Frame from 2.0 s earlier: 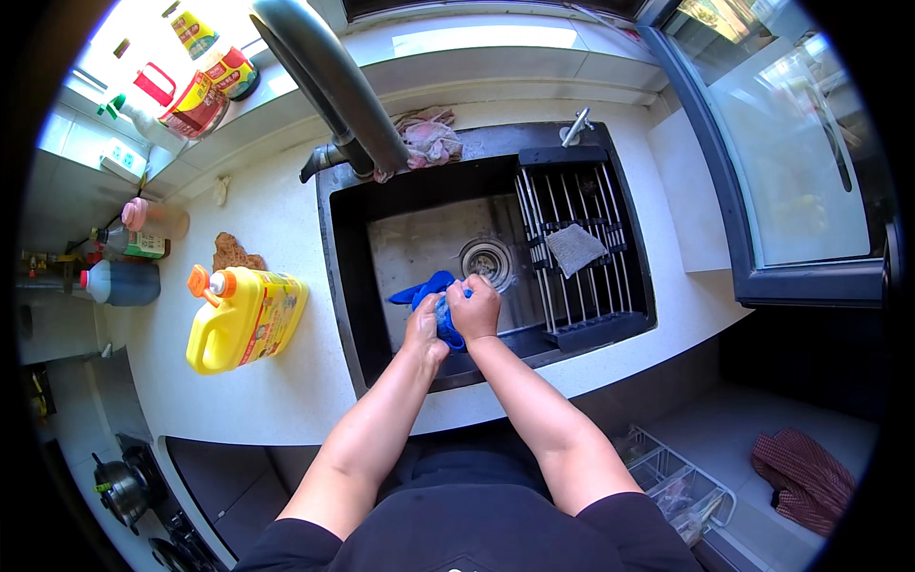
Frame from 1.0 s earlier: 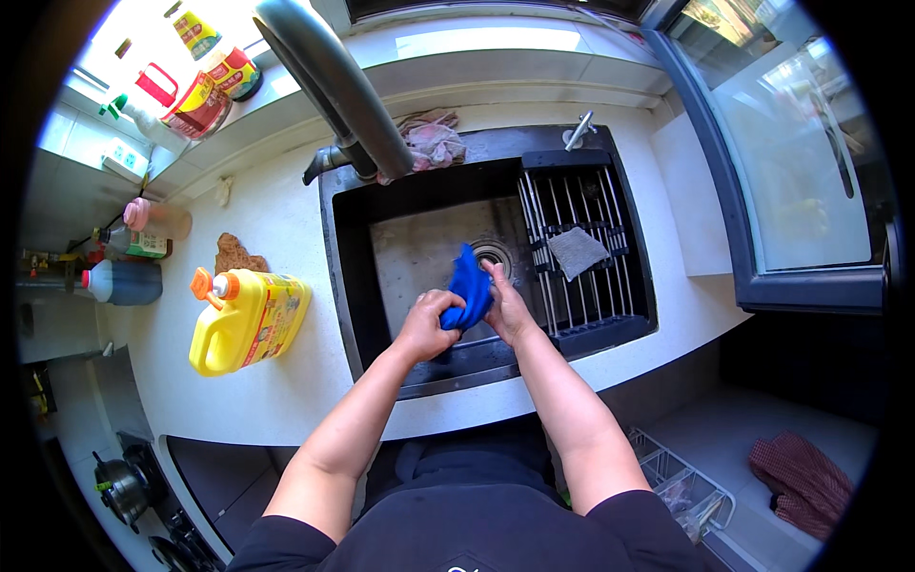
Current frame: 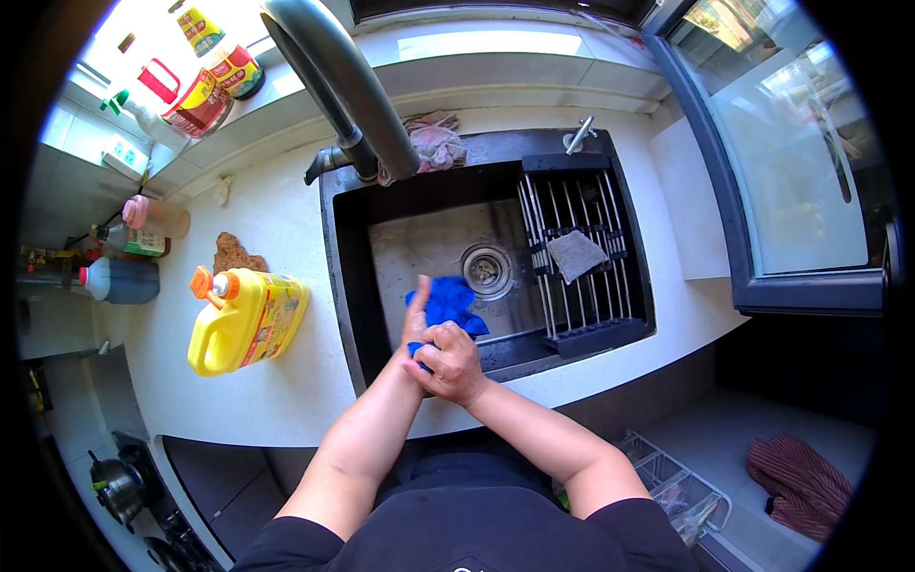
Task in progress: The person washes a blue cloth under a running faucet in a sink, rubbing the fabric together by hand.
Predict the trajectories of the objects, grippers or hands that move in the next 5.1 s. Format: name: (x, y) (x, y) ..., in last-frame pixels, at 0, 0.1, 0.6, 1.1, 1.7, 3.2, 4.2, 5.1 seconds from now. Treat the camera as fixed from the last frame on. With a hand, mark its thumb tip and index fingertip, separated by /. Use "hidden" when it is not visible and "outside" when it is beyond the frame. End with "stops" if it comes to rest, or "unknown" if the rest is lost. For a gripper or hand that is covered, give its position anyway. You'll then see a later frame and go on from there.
blue cloth: (448, 307) (446, 306) (435, 302) (450, 312) (454, 307) (447, 313) (444, 281) (421, 326)
left hand: (427, 282)/(452, 285) (441, 293)/(455, 295) (434, 294)/(446, 291) (415, 283)/(436, 278) (440, 287)/(462, 293) (404, 274)/(463, 293) (435, 263)/(442, 276) (406, 303)/(419, 301)
right hand: (423, 341)/(432, 338) (444, 306)/(452, 314) (440, 292)/(446, 307) (478, 303)/(466, 291) (414, 375)/(428, 367) (441, 312)/(446, 281) (448, 272)/(450, 276) (421, 315)/(433, 290)

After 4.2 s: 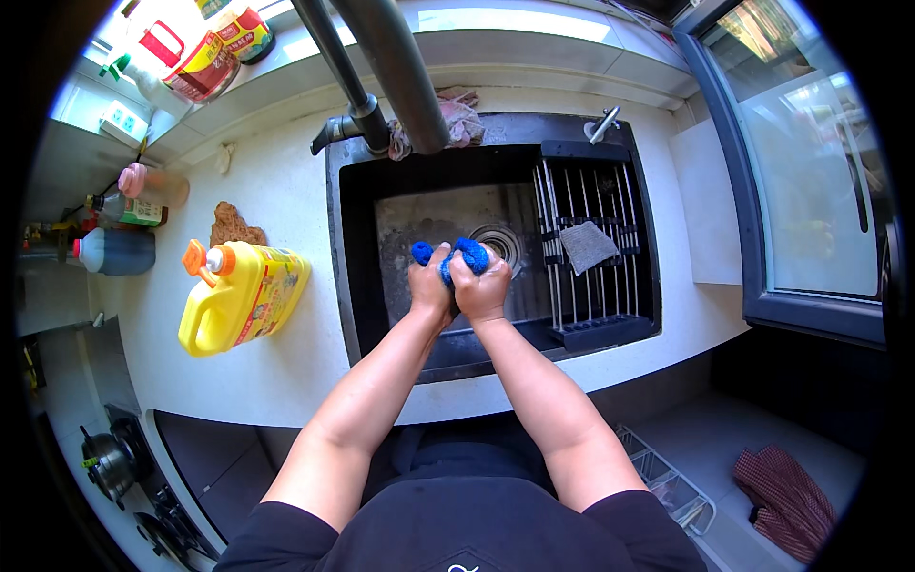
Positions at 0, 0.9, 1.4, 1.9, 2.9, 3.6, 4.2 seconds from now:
blue cloth: (453, 263) (426, 309) (430, 306) (446, 278) (444, 252) (435, 233) (437, 245)
left hand: (444, 244)/(450, 258) (411, 285)/(425, 283) (406, 262)/(441, 282) (432, 258)/(443, 263) (377, 188)/(355, 186) (311, 146)/(303, 153) (373, 163)/(362, 170)
right hand: (459, 255)/(460, 259) (427, 299)/(442, 272) (408, 329)/(423, 313) (435, 283)/(443, 276) (490, 212)/(465, 221) (461, 180)/(441, 199) (445, 197)/(442, 214)

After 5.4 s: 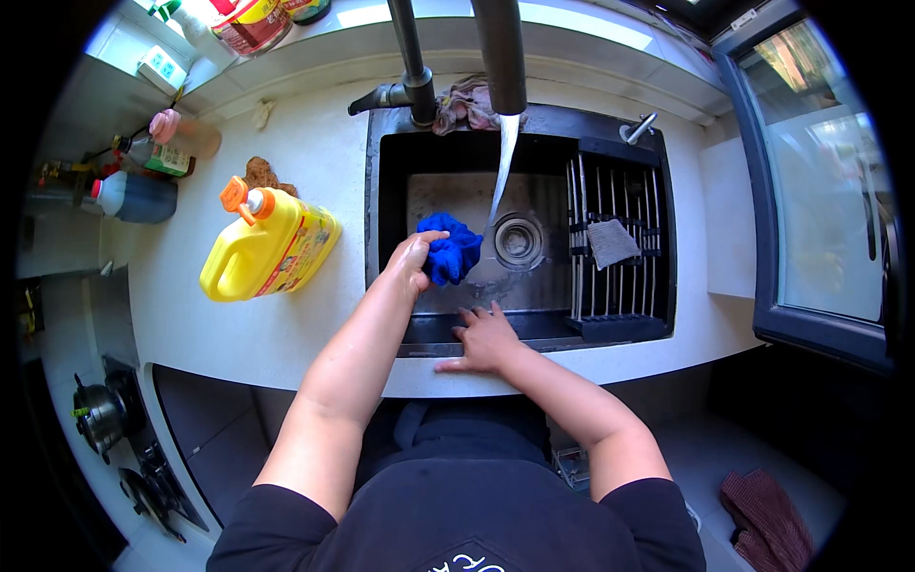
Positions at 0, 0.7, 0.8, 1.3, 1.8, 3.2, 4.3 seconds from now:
blue cloth: (450, 249) (484, 223) (485, 218) (475, 230) (476, 240) (479, 247) (473, 238)
left hand: (445, 234)/(448, 235) (460, 197)/(463, 197) (453, 187)/(457, 184) (450, 193)/(455, 193) (496, 215)/(495, 219) (470, 219)/(476, 225) (456, 202)/(469, 211)
right hand: (442, 371)/(459, 331) (499, 205)/(503, 204) (520, 200)/(522, 205) (502, 231)/(507, 224) (483, 250)/(482, 237) (494, 236)/(500, 244) (494, 216)/(488, 219)

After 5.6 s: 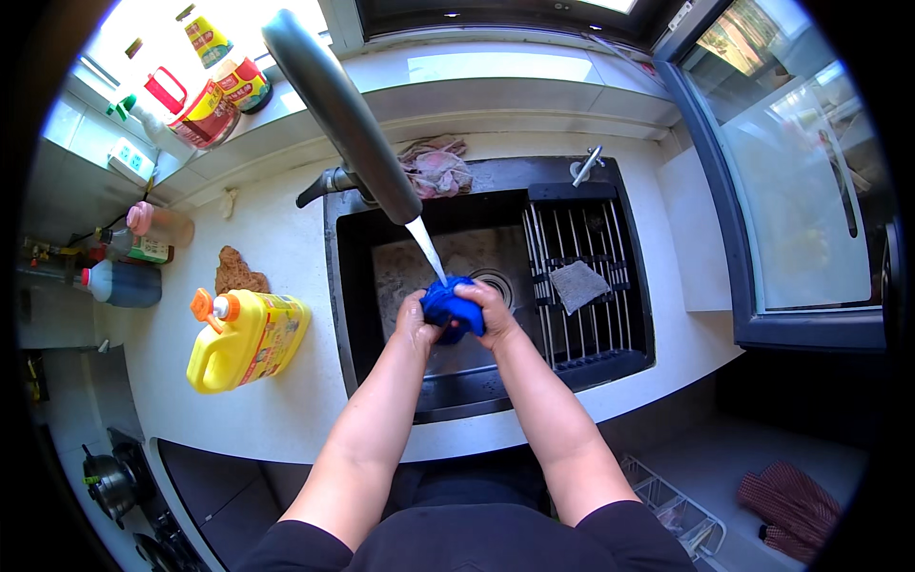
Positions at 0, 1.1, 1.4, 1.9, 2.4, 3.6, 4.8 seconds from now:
left hand: (425, 282)/(435, 286) (430, 270)/(449, 281) (436, 274)/(449, 285) (419, 264)/(434, 267) (435, 283)/(439, 292) (427, 273)/(445, 289) (420, 281)/(436, 278)
right hand: (459, 286)/(453, 284) (451, 286)/(457, 289) (450, 288)/(456, 291) (440, 320)/(452, 293) (457, 311)/(443, 302) (455, 282)/(454, 291) (479, 281)/(464, 281)

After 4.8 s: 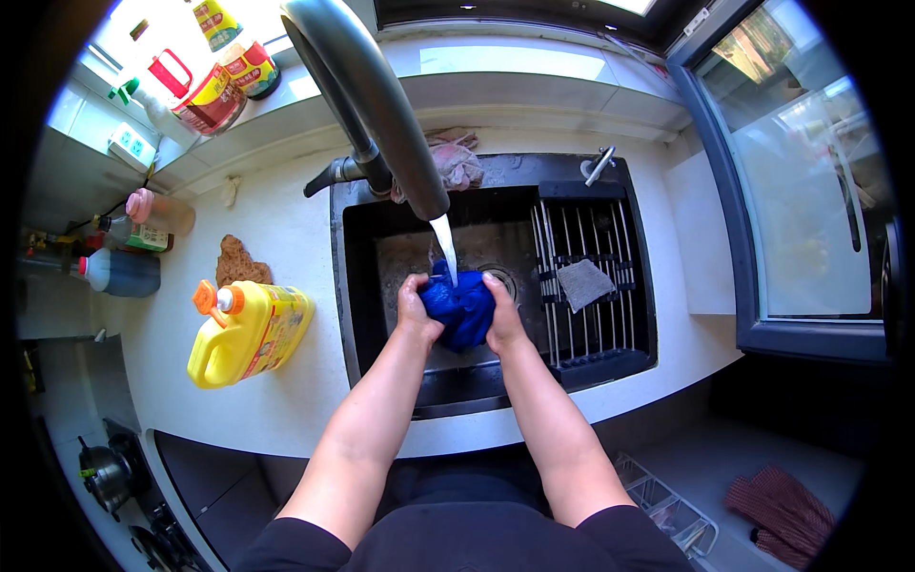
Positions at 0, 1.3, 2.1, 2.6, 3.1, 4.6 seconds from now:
left hand: (424, 275)/(440, 272) (419, 260)/(443, 273) (474, 304)/(468, 300) (417, 263)/(443, 261) (402, 292)/(406, 287) (443, 263)/(445, 272)
right hand: (485, 276)/(469, 275) (476, 267)/(459, 275) (457, 293)/(454, 258) (464, 313)/(453, 285) (472, 275)/(469, 271) (473, 275)/(476, 282)

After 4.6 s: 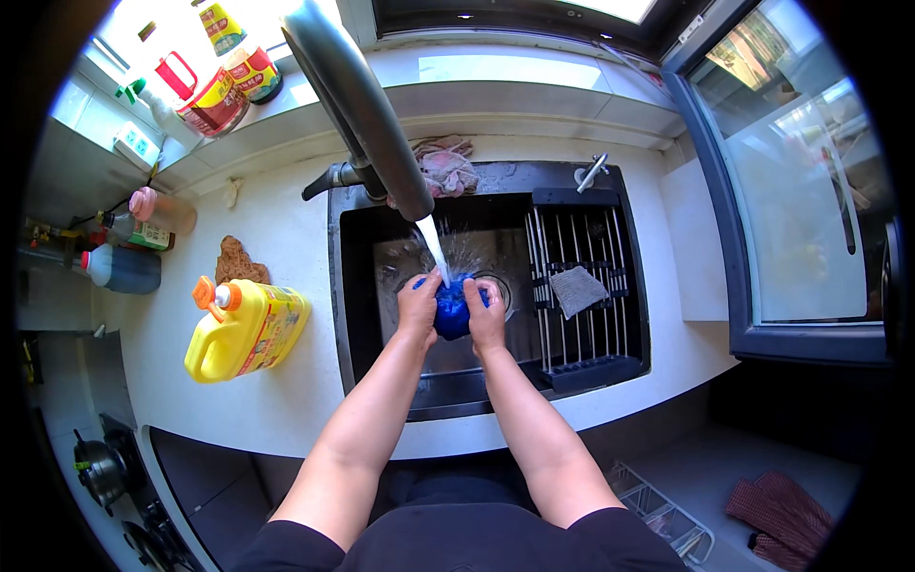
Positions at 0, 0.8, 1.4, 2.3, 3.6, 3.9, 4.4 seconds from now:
left hand: (438, 267)/(440, 277) (447, 282)/(439, 291) (436, 296)/(433, 292) (412, 281)/(405, 279) (441, 294)/(439, 276) (440, 292)/(437, 263) (422, 279)/(442, 282)
right hand: (467, 280)/(470, 287) (460, 284)/(465, 295) (483, 297)/(491, 278) (471, 278)/(473, 278) (489, 288)/(489, 265) (465, 277)/(459, 266) (431, 317)/(451, 283)

